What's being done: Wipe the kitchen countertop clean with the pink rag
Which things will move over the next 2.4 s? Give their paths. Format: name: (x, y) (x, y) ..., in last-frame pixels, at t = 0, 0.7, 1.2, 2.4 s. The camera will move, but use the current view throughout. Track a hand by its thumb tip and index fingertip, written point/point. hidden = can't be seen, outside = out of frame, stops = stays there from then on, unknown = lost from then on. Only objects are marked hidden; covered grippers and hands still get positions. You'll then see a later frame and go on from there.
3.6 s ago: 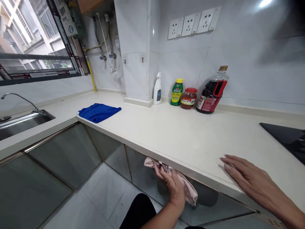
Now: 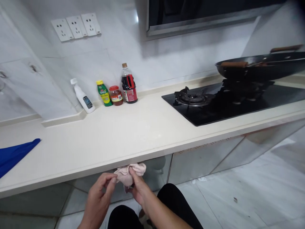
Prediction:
pink rag: (130, 174) (161, 167) (131, 182) (184, 155)
left hand: (115, 178)/(116, 177) (106, 150)/(106, 150) (103, 149)/(103, 150) (103, 150)/(103, 150)
right hand: (131, 166)/(127, 169) (163, 158)/(162, 161) (127, 180)/(131, 180) (175, 154)/(187, 151)

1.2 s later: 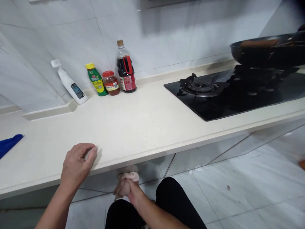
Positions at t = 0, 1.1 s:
pink rag: (129, 179) (189, 152)
right hand: (125, 178)/(129, 176) (179, 152)/(192, 148)

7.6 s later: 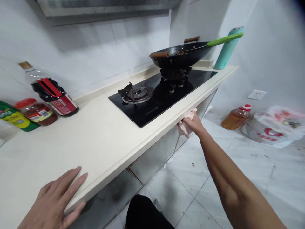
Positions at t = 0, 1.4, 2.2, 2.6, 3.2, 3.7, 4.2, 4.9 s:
pink rag: hidden hidden (73, 188) (151, 122) (162, 105) (80, 174) (121, 147) (94, 122)
left hand: (79, 199)/(87, 176) (80, 204)/(82, 182) (78, 203)/(68, 175) (80, 203)/(77, 177) (80, 205)/(78, 177) (80, 211)/(75, 181) outside outside

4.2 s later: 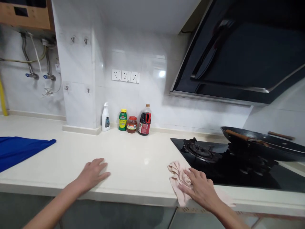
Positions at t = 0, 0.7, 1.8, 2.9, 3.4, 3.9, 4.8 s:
pink rag: (183, 181) (162, 147) (173, 162) (171, 192) (202, 195) (109, 190) (247, 197)
left hand: (109, 174)/(108, 168) (96, 173)/(95, 167) (92, 164)/(94, 162) (93, 162)/(94, 163) (95, 163)/(95, 164) (93, 162)/(93, 164) (94, 161)/(92, 162)
right hand: (182, 184)/(184, 173) (156, 146)/(161, 145) (170, 163)/(174, 159) (180, 208)/(173, 190) (208, 210)/(205, 195) (108, 196)/(108, 191) (251, 209)/(248, 194)

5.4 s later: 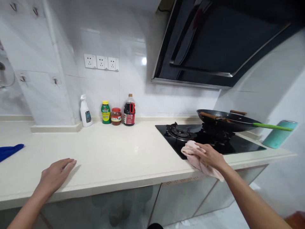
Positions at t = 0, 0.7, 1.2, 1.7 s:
pink rag: (198, 158) (163, 160) (149, 137) (111, 136)
left hand: (74, 161)/(73, 162) (76, 166)/(75, 164) (76, 172)/(76, 166) (73, 172)/(75, 161)
right hand: (194, 151)/(193, 146) (160, 157)/(161, 151) (144, 133)/(148, 130) (104, 135)/(109, 130)

